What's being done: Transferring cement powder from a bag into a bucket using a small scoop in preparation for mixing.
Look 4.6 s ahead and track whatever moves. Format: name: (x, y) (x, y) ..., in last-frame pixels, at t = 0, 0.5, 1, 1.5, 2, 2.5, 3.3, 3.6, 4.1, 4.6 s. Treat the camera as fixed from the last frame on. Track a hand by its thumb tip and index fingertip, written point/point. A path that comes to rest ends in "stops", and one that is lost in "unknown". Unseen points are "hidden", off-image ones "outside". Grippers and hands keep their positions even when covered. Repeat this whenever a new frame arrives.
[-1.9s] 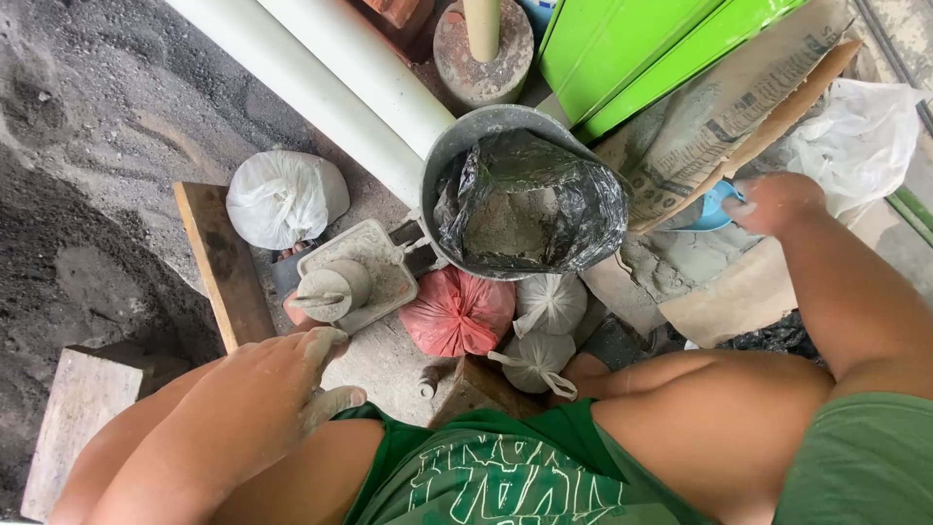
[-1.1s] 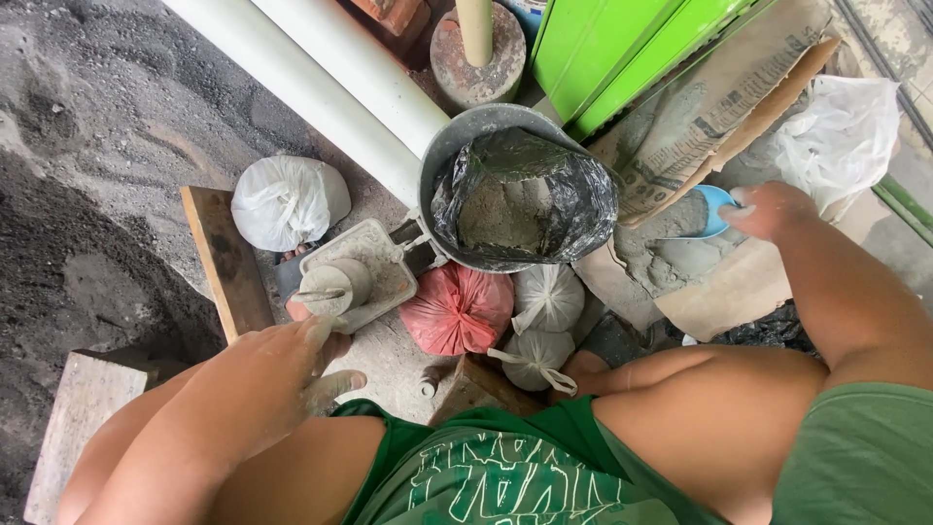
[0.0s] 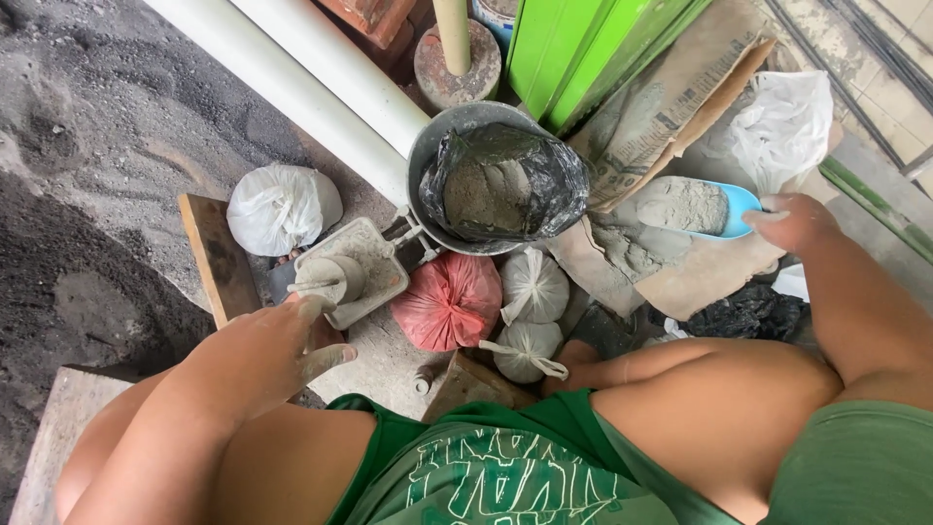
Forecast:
blue plastic scoop: (703, 209) (729, 214) (636, 167) (543, 183) (542, 172) (539, 173) (541, 174) stops
black plastic bag: (501, 185) (501, 185) (501, 185) (466, 193) stops
left hand: (350, 354)/(318, 329) (346, 354)/(334, 311) (428, 227)/(359, 171) (443, 153)/(424, 134) (436, 158)/(427, 123) (449, 172)/(446, 127) (449, 170)/(443, 132) (445, 173)/(439, 134) (441, 170)/(422, 128) (443, 166)/(422, 128)
right hand: (747, 215)/(762, 200) (778, 228)/(804, 210) (702, 169)/(721, 177) (590, 180)/(621, 191) (590, 170)/(621, 186) (592, 171)/(613, 190) (596, 172)/(615, 182) (594, 174)/(613, 184) (594, 171)/(614, 180) (598, 182)/(620, 183)

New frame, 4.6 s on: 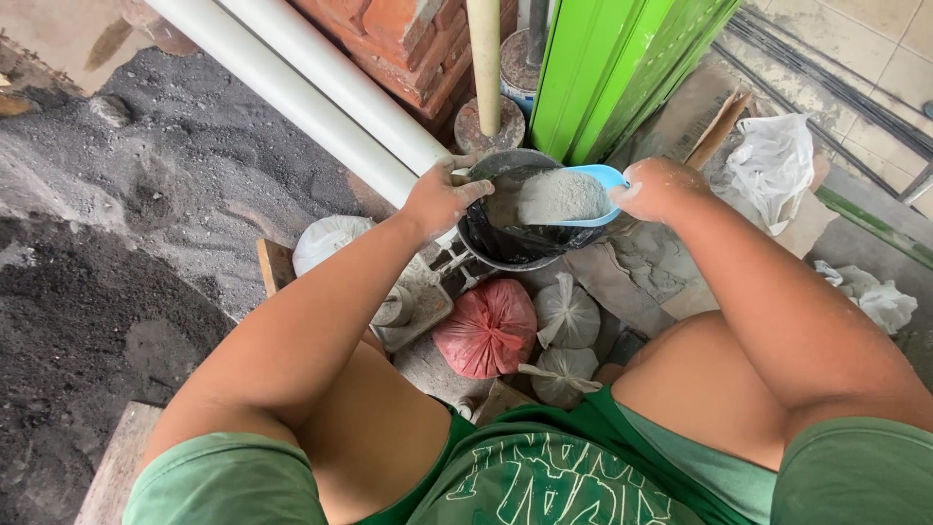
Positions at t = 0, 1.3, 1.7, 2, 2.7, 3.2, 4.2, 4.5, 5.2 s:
blue plastic scoop: (573, 197) (573, 201) (573, 199) (570, 202) (570, 200) (570, 199) (572, 201) (549, 218) (574, 204)
left hand: (491, 184)/(470, 160) (484, 190)/(466, 170) (480, 193)/(466, 172) (485, 192)/(471, 170) (499, 202)/(489, 163) (492, 200)/(468, 164) (498, 195)/(477, 156) stops
right hand: (619, 194)/(638, 199) (616, 194)/(637, 199) (611, 192)/(634, 197) (609, 191)/(630, 197) (609, 190)/(630, 195) (610, 191)/(631, 193) (613, 194)/(631, 196) (580, 212)/(601, 217) (600, 196)/(623, 197)

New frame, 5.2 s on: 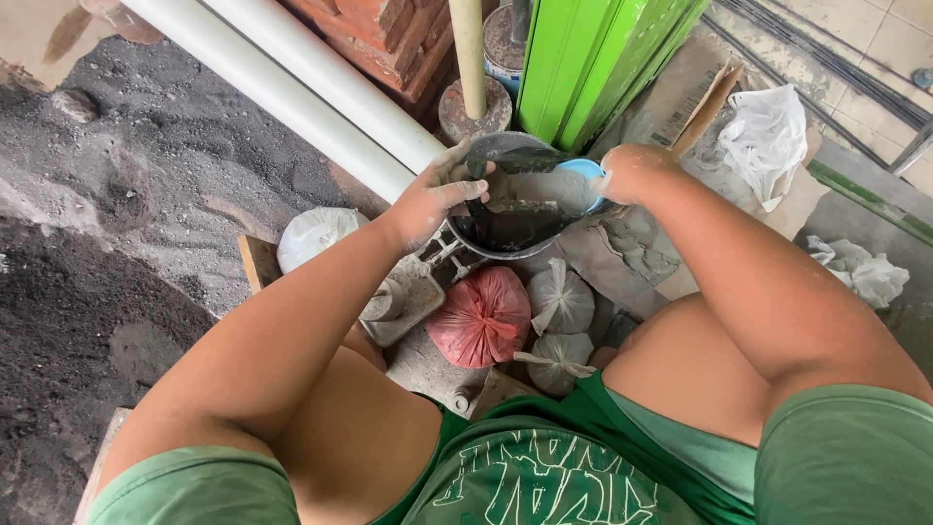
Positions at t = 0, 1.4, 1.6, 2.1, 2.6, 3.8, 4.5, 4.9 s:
right hand: (592, 179)/(615, 179) (602, 161)/(623, 164) (598, 163)/(621, 166) (602, 155)/(621, 163) (604, 157)/(623, 166) (608, 163)/(627, 171) (606, 166)/(629, 172) (602, 169)/(623, 178)

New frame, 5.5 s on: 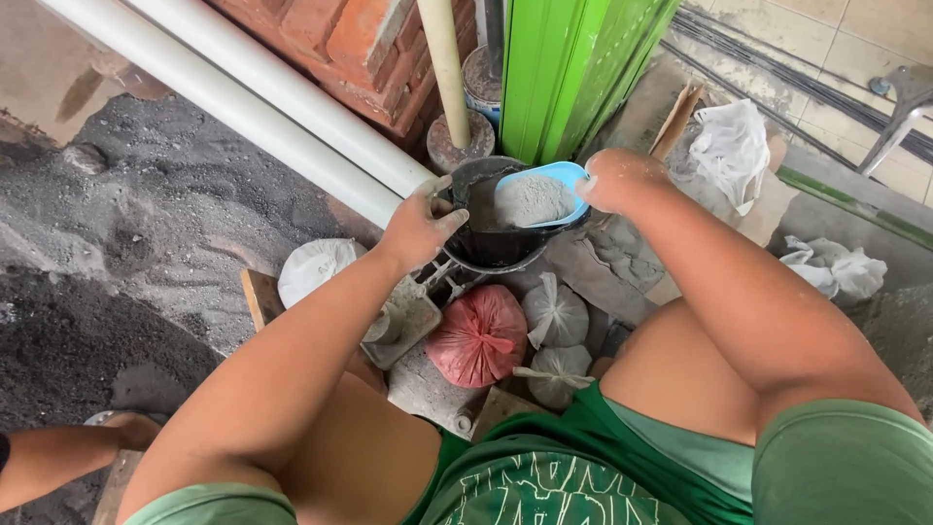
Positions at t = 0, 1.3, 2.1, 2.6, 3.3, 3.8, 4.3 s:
left hand: (466, 215)/(448, 180) (466, 214)/(455, 179) (476, 234)/(474, 220) (453, 229)/(450, 200) (477, 249)/(476, 187) (479, 242)/(469, 192) (477, 213)/(474, 182)
right hand: (582, 176)/(603, 184) (573, 179)/(593, 181) (590, 179)/(608, 185) (589, 191)/(606, 192) (584, 181)/(602, 188) (577, 176)/(599, 189) (564, 187)/(587, 196)

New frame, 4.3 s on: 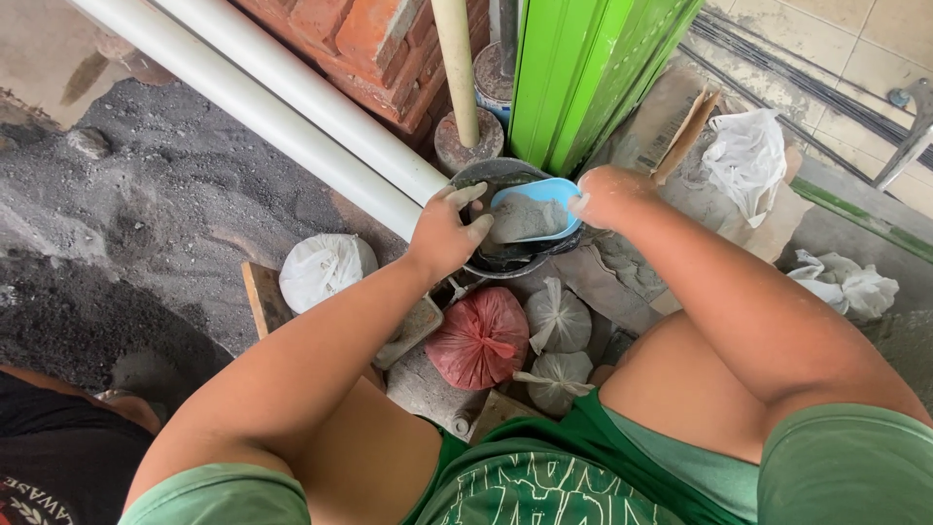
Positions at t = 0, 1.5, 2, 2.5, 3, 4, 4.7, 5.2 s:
left hand: (483, 217)/(481, 185) (489, 218)/(490, 188) (479, 225)/(484, 194) (489, 253)/(487, 248) (490, 257)/(481, 260) stops
right hand: (573, 194)/(596, 203) (575, 180)/(596, 180) (584, 183)/(601, 186) (589, 179)/(609, 185) (589, 176)/(610, 194) (587, 177)/(611, 195) (586, 174)/(608, 185) (584, 176)/(604, 183)

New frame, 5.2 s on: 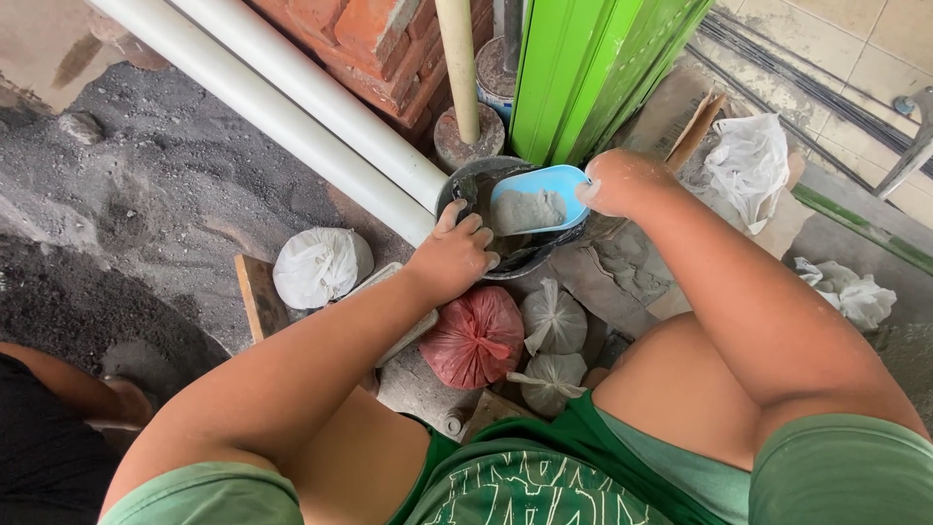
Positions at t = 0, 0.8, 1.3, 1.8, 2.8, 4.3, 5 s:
blue plastic scoop: (539, 201) (542, 194) (544, 185) (572, 171) (671, 225) stops
left hand: (489, 255)/(481, 262) (484, 256)/(477, 262) (481, 254)/(479, 251) (468, 225)/(456, 213) (471, 213)/(436, 196) (425, 179)/(423, 195) (419, 168)/(430, 178)
right hand: (586, 181)/(606, 188) (594, 175)/(612, 185) (592, 177)/(603, 172) (618, 181)/(651, 188) (620, 192)/(667, 189) (564, 173)/(567, 171) (570, 165)/(562, 167)

